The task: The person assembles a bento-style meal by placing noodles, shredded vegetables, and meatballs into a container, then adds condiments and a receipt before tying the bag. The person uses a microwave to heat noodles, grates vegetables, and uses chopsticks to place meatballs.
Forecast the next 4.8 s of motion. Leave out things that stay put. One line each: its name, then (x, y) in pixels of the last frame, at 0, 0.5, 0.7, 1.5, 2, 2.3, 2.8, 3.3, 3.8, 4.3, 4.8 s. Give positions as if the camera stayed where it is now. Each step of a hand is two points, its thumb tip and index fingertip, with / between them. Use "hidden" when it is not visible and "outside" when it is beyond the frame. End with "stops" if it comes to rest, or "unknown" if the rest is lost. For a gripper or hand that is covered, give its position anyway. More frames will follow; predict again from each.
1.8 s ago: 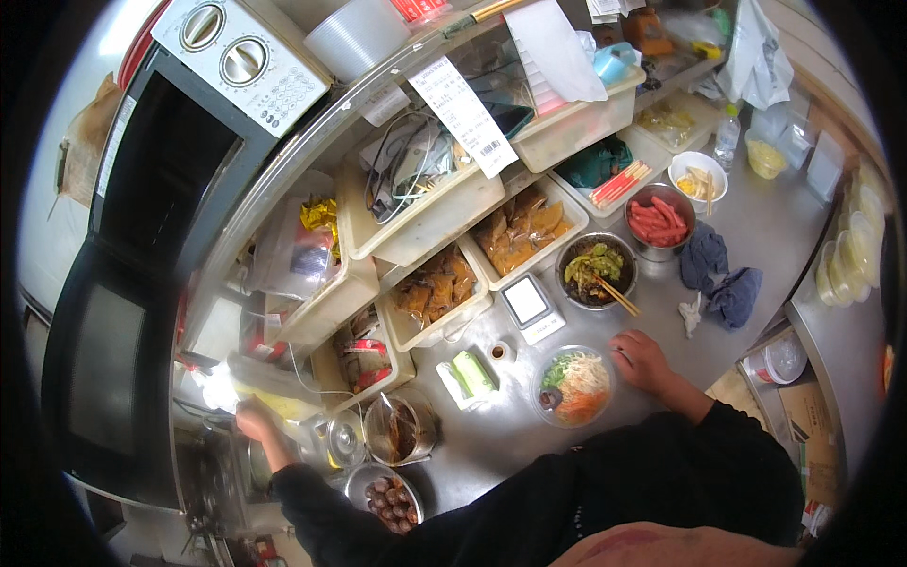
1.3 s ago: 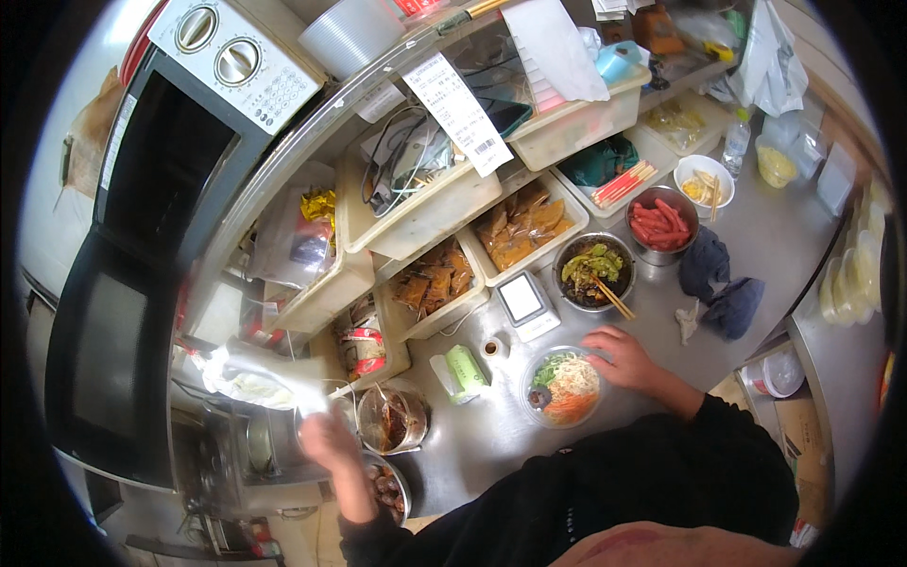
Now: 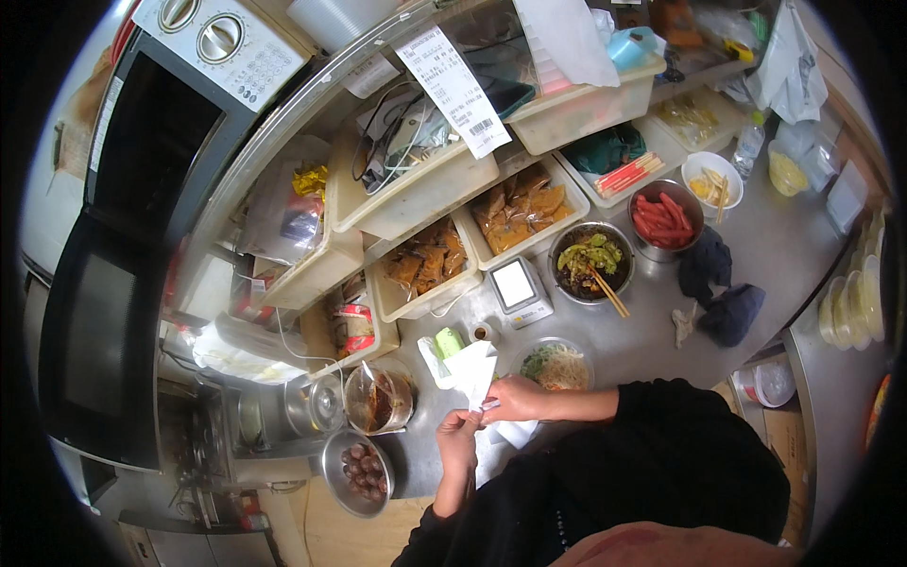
white plastic takeout bag with yellow logo: (482, 397) (472, 402) (479, 409) (473, 395) (431, 394) (430, 395) (552, 422) (558, 402) (557, 393) (543, 410) (534, 422)
clear lidded bowl of noodles and vegetables: (557, 371) (557, 371) (557, 371) (557, 371) (553, 377) (554, 375) (547, 368) (555, 406) (530, 379) stops
left hand: (475, 411)/(477, 414) (421, 437)/(409, 436) (472, 424)/(439, 402) (410, 429)/(404, 412) (384, 434)/(405, 419) (381, 425)/(404, 409) (504, 384)/(534, 384) (508, 397)/(505, 393) (502, 421)/(508, 425) (477, 404)/(479, 378) (501, 476)/(503, 467)
right hand: (481, 416)/(483, 403) (511, 354)/(504, 355) (477, 391)/(479, 392) (520, 352)/(513, 342) (568, 355)/(582, 351) (577, 365)/(573, 368) (598, 363)/(585, 360) (578, 385)/(584, 384) (597, 353)/(599, 348) (567, 335)/(570, 335) (581, 416)/(574, 405)

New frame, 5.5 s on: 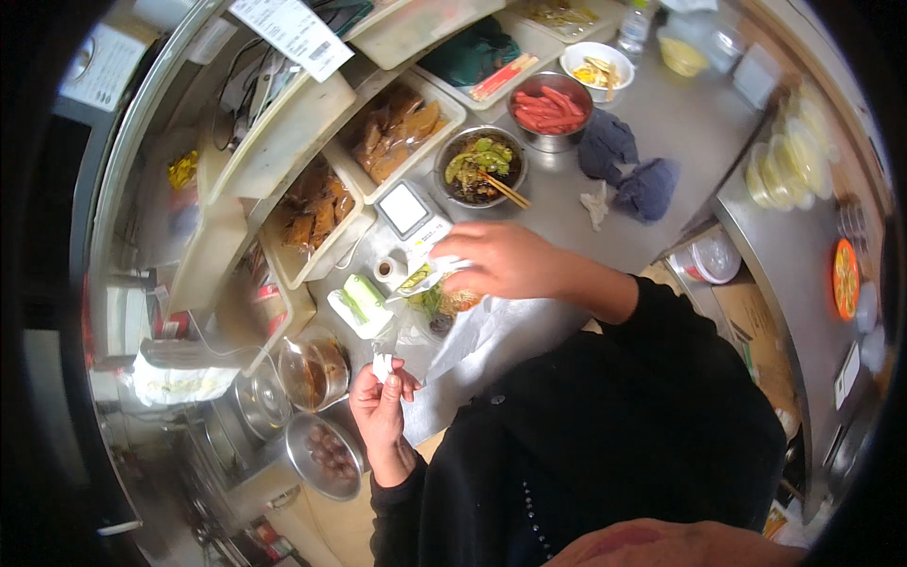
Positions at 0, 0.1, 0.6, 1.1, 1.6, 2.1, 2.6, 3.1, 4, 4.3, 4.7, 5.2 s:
white plastic takeout bag with yellow logo: (461, 323) (449, 302) (436, 295) (434, 291) (437, 295) (429, 300) (435, 306) (432, 317) (429, 315) (442, 324) (441, 323) (449, 316)
disposable chopsticks in red wrapper: hidden hidden hidden (492, 85) (333, 189) (321, 200) (335, 194) (422, 319) (412, 314) hidden hidden hidden
clear packet of brown sauce: hidden hidden hidden hidden hidden (305, 218) (299, 184) (436, 329) (413, 337) hidden hidden hidden
left hand: (392, 373)/(396, 360) (385, 376)/(390, 364) (368, 373)/(377, 364) (371, 360)/(379, 351) (379, 363)/(384, 353) (371, 368)/(377, 358) (367, 354)/(356, 331) (372, 366)/(353, 343) (376, 388)/(365, 343) (402, 329)/(403, 317) (407, 307)/(393, 305) (397, 295)/(385, 293)
right hand: (451, 274)/(441, 252) (472, 233)/(463, 216) (501, 81)/(502, 81) (503, 73)/(500, 73) (340, 199)/(336, 203) (331, 210)/(320, 213) (370, 106)/(328, 134) (451, 327)/(421, 308) (460, 266)/(434, 232) (432, 304)/(373, 260) (412, 304)/(388, 246) (469, 316)/(472, 313)

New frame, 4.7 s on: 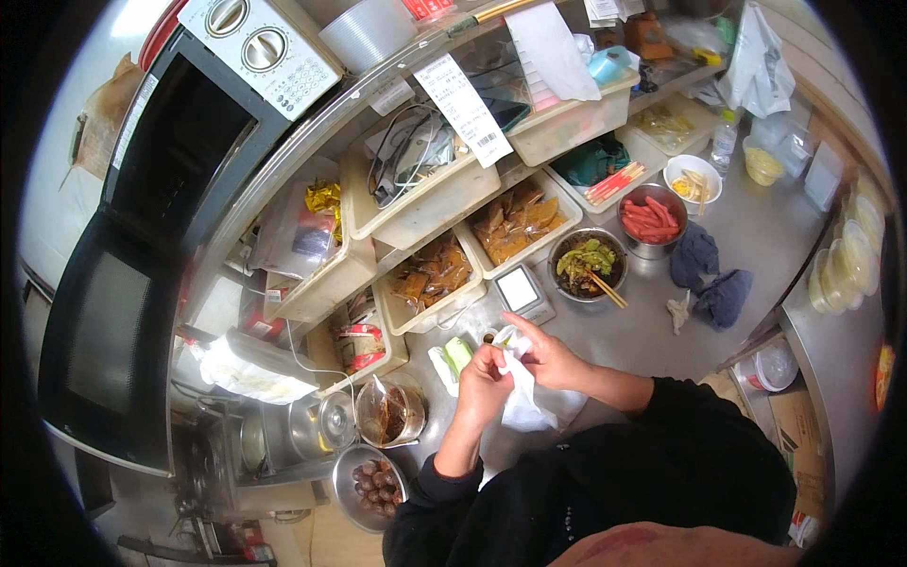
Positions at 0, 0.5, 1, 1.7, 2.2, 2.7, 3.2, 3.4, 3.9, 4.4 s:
printed paper order receipt: (463, 111) (463, 111) (463, 111) (463, 111) (463, 111) (463, 111) (462, 110) (471, 139) (513, 304) (512, 296)
left hand: (510, 374)/(500, 369) (493, 363)/(483, 359) (491, 377)/(491, 374) (525, 384)/(518, 377) (499, 378)/(485, 365) (494, 375)/(481, 362) (481, 397)/(479, 387) (471, 407)/(472, 403) (478, 416)/(479, 413) (482, 412)/(485, 410)
right hand: (516, 371)/(507, 319) (560, 391)/(562, 389) (568, 374)/(572, 386) (523, 371)/(516, 364) (555, 418)/(571, 414) (562, 410)/(571, 399) (454, 107)/(462, 80) (482, 189)/(478, 173) (516, 315)/(517, 307) (529, 301)/(525, 295)

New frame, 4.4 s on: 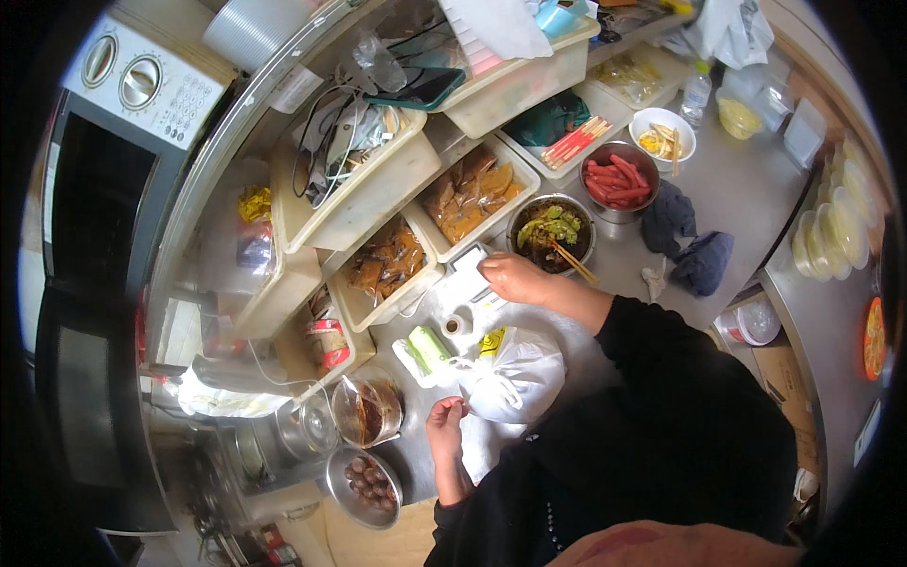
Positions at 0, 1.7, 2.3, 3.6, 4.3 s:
printed paper order receipt: (471, 278) (560, 123) (539, 272) (573, 427) (538, 418)
red sealing sticker: hidden (503, 8) (496, 217) (518, 368) (524, 371)
left hand: (456, 403)/(459, 401) (470, 17)/(470, 2) (483, 231)/(501, 204) (453, 369)/(451, 364) (507, 384)/(512, 372)
right hand: (490, 283)/(485, 277) (580, 131)/(552, 91) (568, 305)/(503, 243) (551, 382)/(537, 389) (541, 371)/(526, 380)

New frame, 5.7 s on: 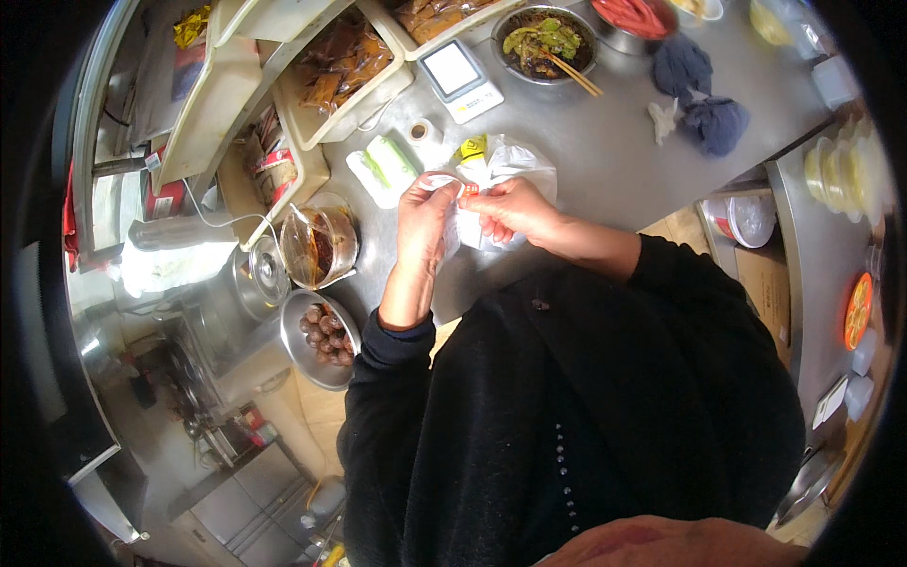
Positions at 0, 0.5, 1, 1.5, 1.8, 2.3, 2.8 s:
white plastic takeout bag with yellow logo: (503, 187) (492, 196) (490, 199) (488, 234) (521, 248) (725, 379) (842, 423)
printed paper order receipt: (465, 227) (437, 215) (442, 200) (430, 223) (474, 219) (743, 331) (872, 382)
red sealing sticker: (468, 190) (454, 193) (461, 192) (447, 215) (485, 220) (740, 334) (874, 385)
left hand: (454, 185)/(456, 178) (432, 177)/(425, 171) (449, 184)/(443, 147) (431, 177)/(429, 155) (494, 178)/(489, 165) (785, 313)/(783, 305) unknown
right hand: (463, 201)/(478, 220) (509, 189)/(510, 189) (486, 198)/(461, 171) (536, 216)/(525, 194) (623, 306)/(626, 289) (698, 396)/(701, 384) (721, 442)/(722, 438)

